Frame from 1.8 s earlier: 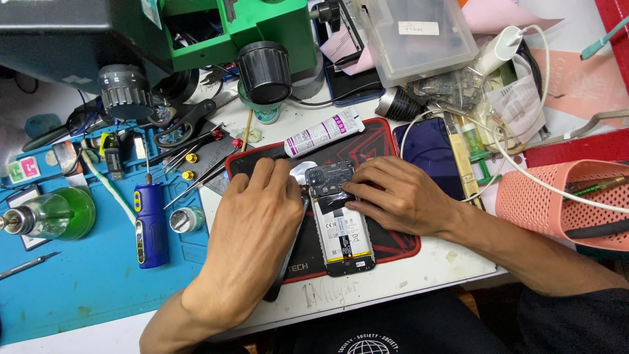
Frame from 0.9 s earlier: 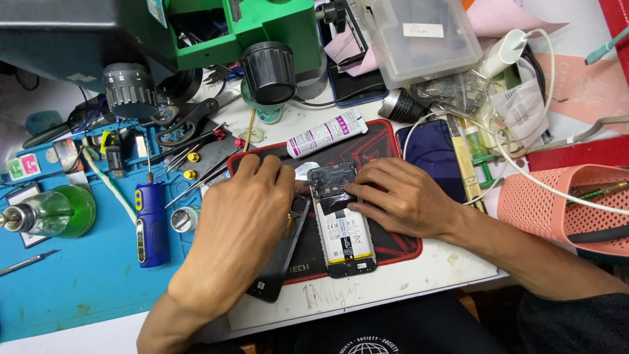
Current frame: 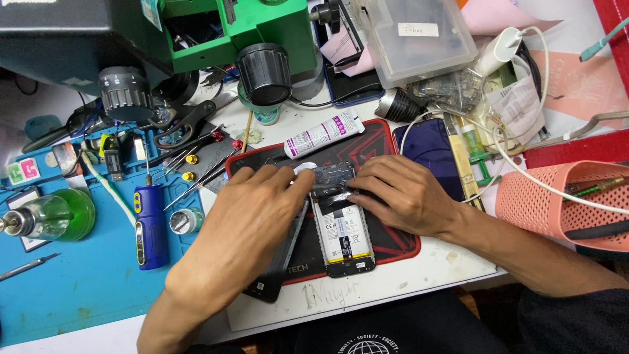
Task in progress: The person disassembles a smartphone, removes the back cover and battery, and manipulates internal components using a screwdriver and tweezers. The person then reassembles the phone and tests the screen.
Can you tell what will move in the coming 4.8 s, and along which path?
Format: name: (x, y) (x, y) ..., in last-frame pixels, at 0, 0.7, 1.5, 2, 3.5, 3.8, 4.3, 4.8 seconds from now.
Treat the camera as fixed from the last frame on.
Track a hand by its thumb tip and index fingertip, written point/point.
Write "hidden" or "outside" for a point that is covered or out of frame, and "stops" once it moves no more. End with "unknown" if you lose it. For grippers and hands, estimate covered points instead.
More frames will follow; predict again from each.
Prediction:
black plastic motherboard cover: (332, 177) (338, 175) (299, 170) (266, 165) stops
silver precision screwdriver: (334, 199) (347, 194) (282, 155) (284, 169) (292, 205) stops
left hand: (265, 215)/(300, 195) (322, 214)/(317, 187) (250, 173)/(249, 162) (276, 187)/(258, 188) (293, 213)/(278, 220) stops
right hand: (347, 197)/(351, 183) (347, 191)/(353, 188) (345, 198)/(341, 190) (341, 203)/(327, 190) (344, 198)/(321, 196) (344, 199)/(318, 198) stops

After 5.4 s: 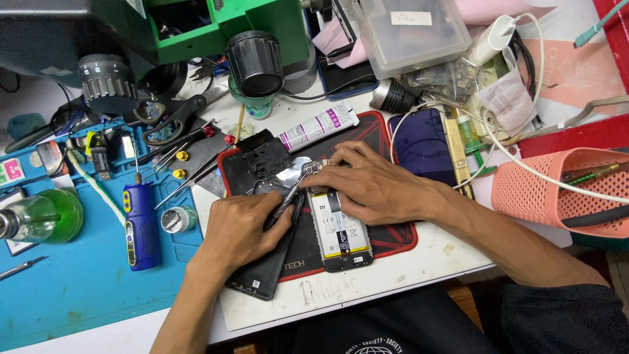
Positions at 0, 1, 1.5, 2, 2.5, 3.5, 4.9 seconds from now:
white phone battery with yellow edge: (339, 224) (339, 224) (339, 224) (339, 224) (339, 224) (339, 224) (317, 211)
left hand: (290, 207)/(275, 214) (289, 205)/(276, 212) (288, 204)/(275, 211) (285, 205)/(271, 212) (280, 207)/(263, 212) (309, 211)/(306, 208) (292, 207)/(284, 164)
right hand: (344, 193)/(302, 184) (345, 195)/(298, 183) (347, 195)/(298, 176) (348, 191)/(307, 171) (353, 198)/(319, 177) (354, 178)/(346, 183) (341, 187)/(330, 157)

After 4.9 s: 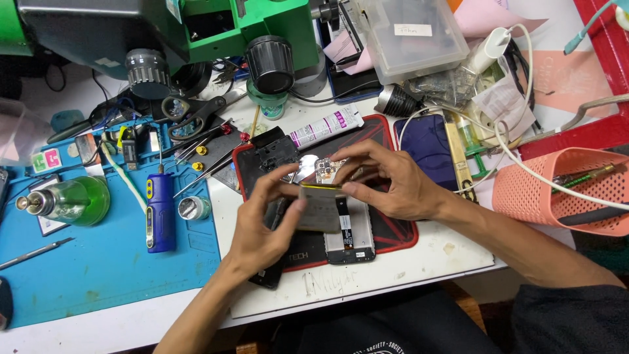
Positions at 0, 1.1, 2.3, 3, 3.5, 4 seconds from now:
opened smartphone body: (347, 218) (337, 211) stops
white phone battery with yellow edge: (320, 207) (222, 209) stops
phone motherboard: (329, 171) (329, 171) (327, 167) (363, 147) (371, 139) (363, 138)
left hand: (298, 203)/(292, 163) (195, 174)/(197, 171) (311, 211)/(320, 197) stops
right hand: (344, 186)/(334, 157) (340, 179)/(326, 161) (339, 178)/(328, 154) (374, 141)/(357, 125) (378, 146)/(359, 124) (366, 152)/(352, 125)

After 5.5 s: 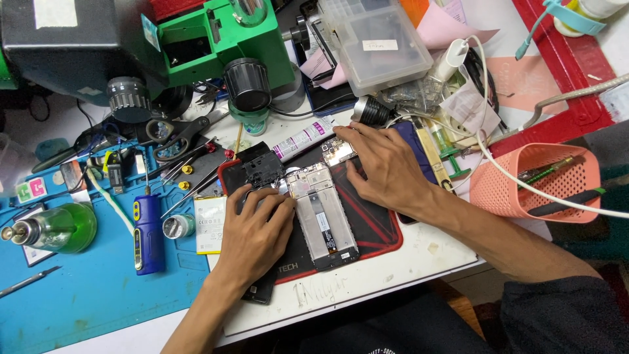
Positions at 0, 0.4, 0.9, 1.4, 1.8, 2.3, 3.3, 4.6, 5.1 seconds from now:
silver precision screwdriver: hidden hidden hidden hidden hidden hidden (297, 204) (268, 209) (269, 196)
left hand: (290, 212)/(295, 205) (292, 214)/(297, 207) (297, 219)/(301, 211) (292, 219)/(296, 214) (288, 214)/(290, 211) (292, 219)/(293, 215) (289, 212)/(284, 211) (275, 202)/(267, 203) (311, 223)/(312, 223)
right hand: (349, 162)/(333, 130) (350, 159)/(332, 132) (331, 178)/(322, 166) (332, 188)/(331, 187) (340, 188)/(339, 189) (337, 188)/(338, 189) (324, 187)/(317, 178) (331, 160)/(329, 159) (317, 226)/(314, 227)

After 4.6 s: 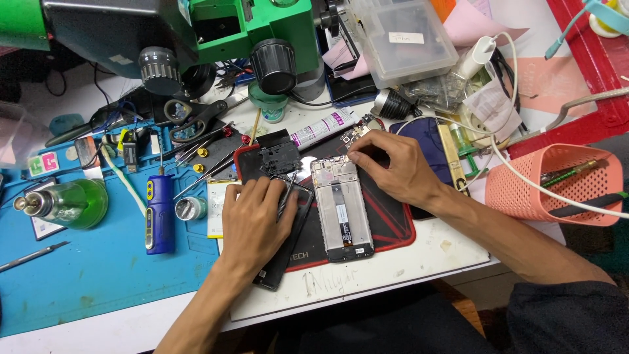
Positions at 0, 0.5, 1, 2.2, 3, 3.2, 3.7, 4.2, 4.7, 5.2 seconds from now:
opened smartphone body: (342, 208) (339, 201) (343, 207) (337, 206) (330, 196) (330, 197) (328, 191) stops
silver precision screwdriver: (286, 197) (289, 184) (289, 184) (283, 187) (308, 236) (309, 233) hidden hidden hidden hidden
left hand: (292, 191)/(284, 191) (329, 213)/(329, 213) (227, 157)/(227, 161) (275, 196)/(272, 196) (300, 236)/(282, 238) (301, 236)/(282, 239) (334, 243)/(337, 258) (339, 239)/(338, 245) (322, 218)/(324, 218) (317, 219)/(321, 217)
right hand: (351, 152)/(350, 151) (335, 216)/(332, 217) (344, 175)/(343, 160) (345, 265)/(326, 211) (342, 253)/(321, 204) (342, 254)/(321, 204) (345, 238)/(322, 203) (340, 234)/(317, 196) (339, 233)/(340, 206) (339, 233)/(338, 212)

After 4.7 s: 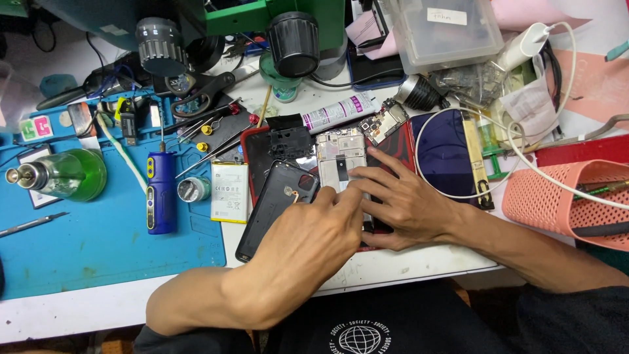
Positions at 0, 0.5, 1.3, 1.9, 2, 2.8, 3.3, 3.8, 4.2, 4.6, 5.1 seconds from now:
opened smartphone body: (343, 177) (344, 177) (339, 162) stops
left hand: (339, 216)/(340, 215) (334, 217)/(337, 214) (329, 204)/(344, 199) (322, 201)/(328, 209) (316, 201)/(328, 207) (284, 217)/(320, 200) (292, 218)/(312, 213) (287, 224)/(302, 219) (297, 215)/(304, 218) (313, 207)/(315, 215) (313, 213)/(332, 208)
right hand: (354, 230)/(357, 202) (354, 231)/(355, 208) (349, 219)/(362, 198) (347, 217)/(362, 202) (348, 218)/(363, 201) (352, 207)/(365, 202) (359, 200)/(370, 196) (349, 227)/(358, 201) (350, 220)/(360, 204) stops

